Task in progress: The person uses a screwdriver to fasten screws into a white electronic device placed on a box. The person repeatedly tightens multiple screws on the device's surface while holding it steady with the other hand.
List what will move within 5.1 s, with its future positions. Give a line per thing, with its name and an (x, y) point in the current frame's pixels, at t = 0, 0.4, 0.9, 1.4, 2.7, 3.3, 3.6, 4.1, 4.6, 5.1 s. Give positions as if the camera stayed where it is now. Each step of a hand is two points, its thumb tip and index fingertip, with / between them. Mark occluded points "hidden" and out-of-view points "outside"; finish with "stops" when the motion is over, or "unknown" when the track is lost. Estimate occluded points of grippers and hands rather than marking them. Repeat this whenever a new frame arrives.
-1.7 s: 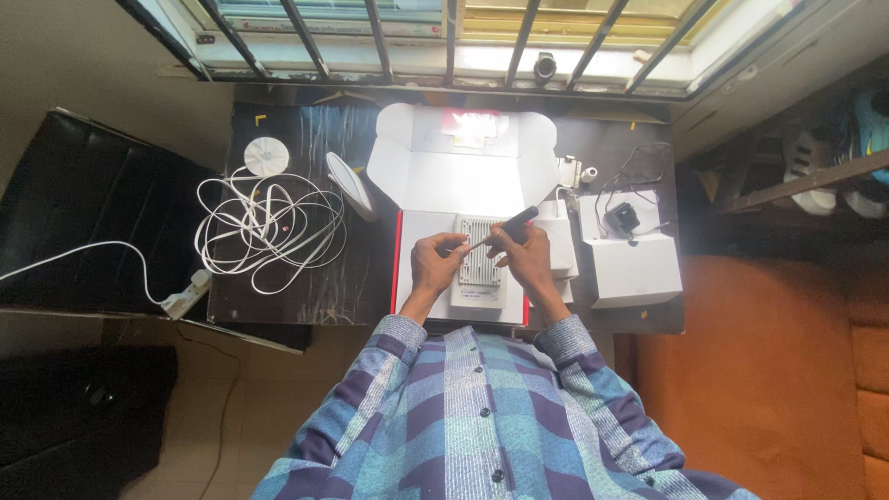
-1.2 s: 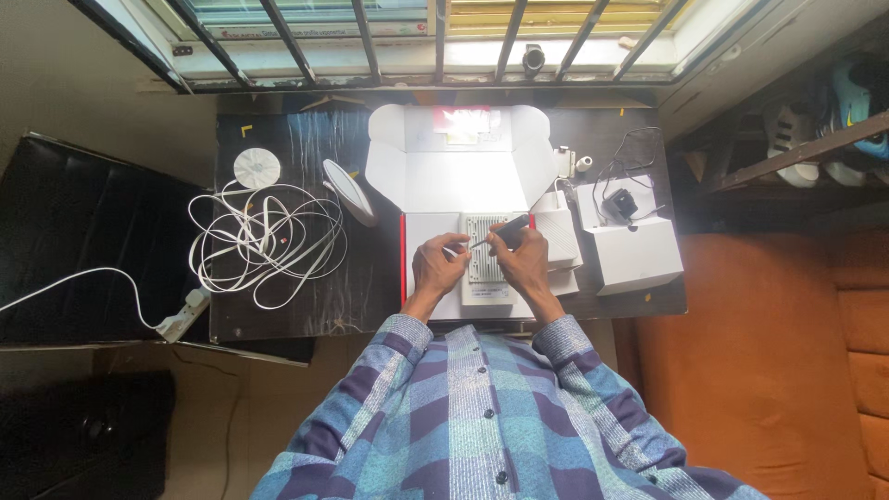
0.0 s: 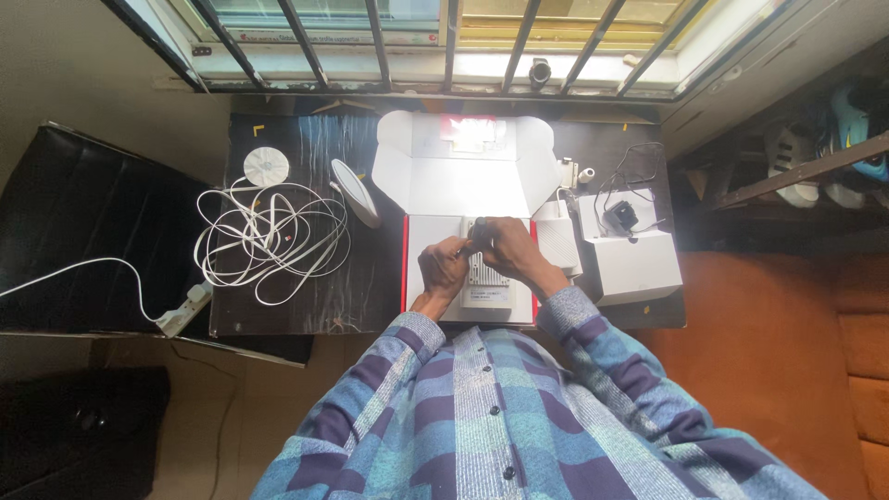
right hand: (478, 246)/(470, 245) (473, 242)/(472, 226) (473, 237)/(489, 240) (473, 238)/(492, 242) (479, 243)/(478, 241) (479, 246)/(493, 243) (481, 243)/(484, 235) (476, 245)/(469, 238) (469, 241)/(484, 232) (467, 244)/(470, 240)

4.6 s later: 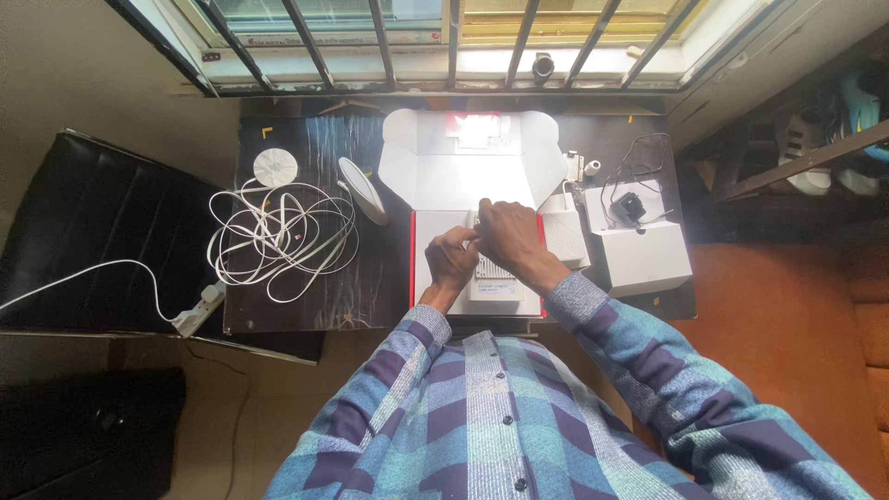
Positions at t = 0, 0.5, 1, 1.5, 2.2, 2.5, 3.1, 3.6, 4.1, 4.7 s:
right hand: (477, 234)/(491, 225) (475, 237)/(478, 233) (464, 226)/(487, 218) (480, 233)/(482, 209) (471, 219)/(500, 217) (474, 227)/(495, 222) (471, 238)/(472, 210) (467, 230)/(492, 225) (490, 229)/(480, 208) (462, 228)/(489, 211)

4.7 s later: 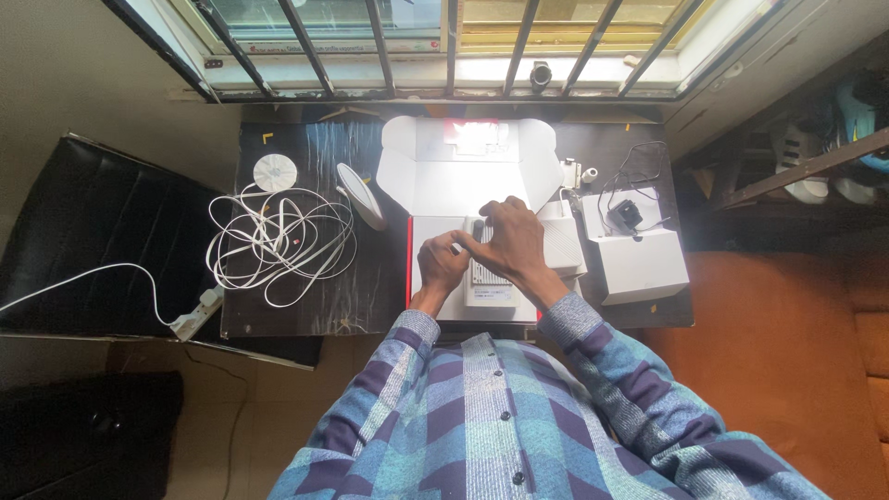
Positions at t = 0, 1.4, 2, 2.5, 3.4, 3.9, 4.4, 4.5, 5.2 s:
black-handled screwdriver: (488, 226) (482, 224) (486, 229) (486, 232) (542, 229) (544, 237) (538, 236) stops
left hand: (469, 244)/(470, 240) (479, 245)/(474, 242) (470, 258)/(470, 243) (475, 258)/(475, 247) (477, 248)/(474, 247) (456, 257)/(451, 252) (445, 259)/(444, 241) (452, 256)/(451, 239) (500, 256)/(500, 244)
right hand: (457, 236)/(484, 218) (464, 231)/(488, 225) (489, 238)/(478, 216) (485, 241)/(483, 215) (531, 234)/(530, 232) (536, 243)/(533, 240) (524, 241)/(530, 240) (524, 240)/(531, 237) (527, 238)/(536, 235)

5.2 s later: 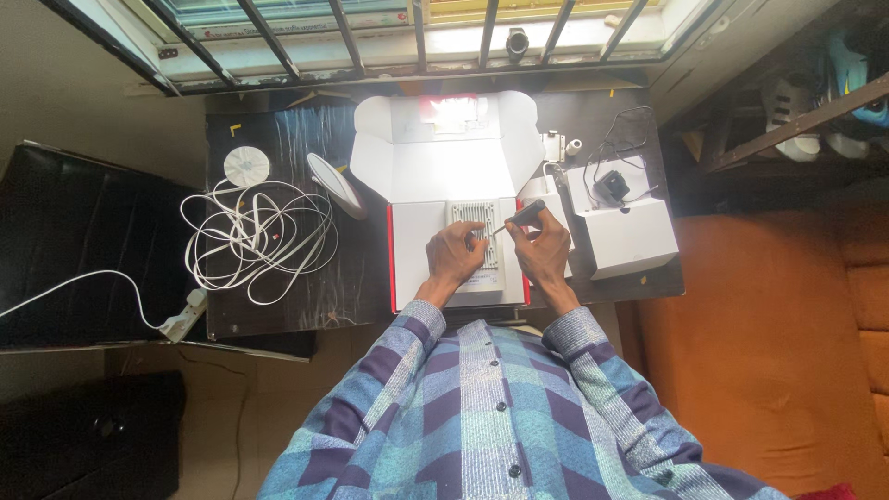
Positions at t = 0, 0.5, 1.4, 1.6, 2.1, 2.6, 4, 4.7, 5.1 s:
black-handled screwdriver: (515, 219) (517, 217) (511, 221) (504, 216) (497, 223) (495, 222) (487, 217) (486, 217) (496, 217)
right hand: (509, 222)/(518, 218) (509, 222)/(517, 217) (493, 226)/(509, 223) (490, 220)/(511, 220) (497, 222)/(513, 224) (489, 228)/(506, 225) (500, 235)/(505, 229) (481, 223)/(499, 216) (501, 233)/(491, 183)

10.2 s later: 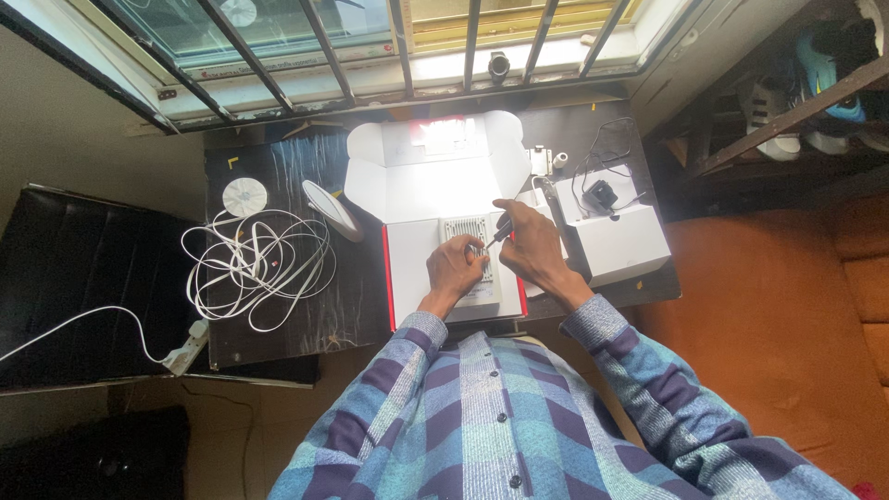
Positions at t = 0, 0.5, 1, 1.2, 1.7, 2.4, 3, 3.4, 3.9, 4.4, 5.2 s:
black-handled screwdriver: (501, 232) (502, 231) (499, 241) (503, 229) (508, 230) (519, 223) (545, 236) (542, 243) stops
right hand: (510, 238)/(498, 201) (506, 238)/(499, 200) (500, 246)/(496, 235) (498, 238)/(498, 228) (511, 237)/(497, 235) (504, 227)/(508, 222) (527, 235)/(523, 235) (526, 241)/(524, 241) stops

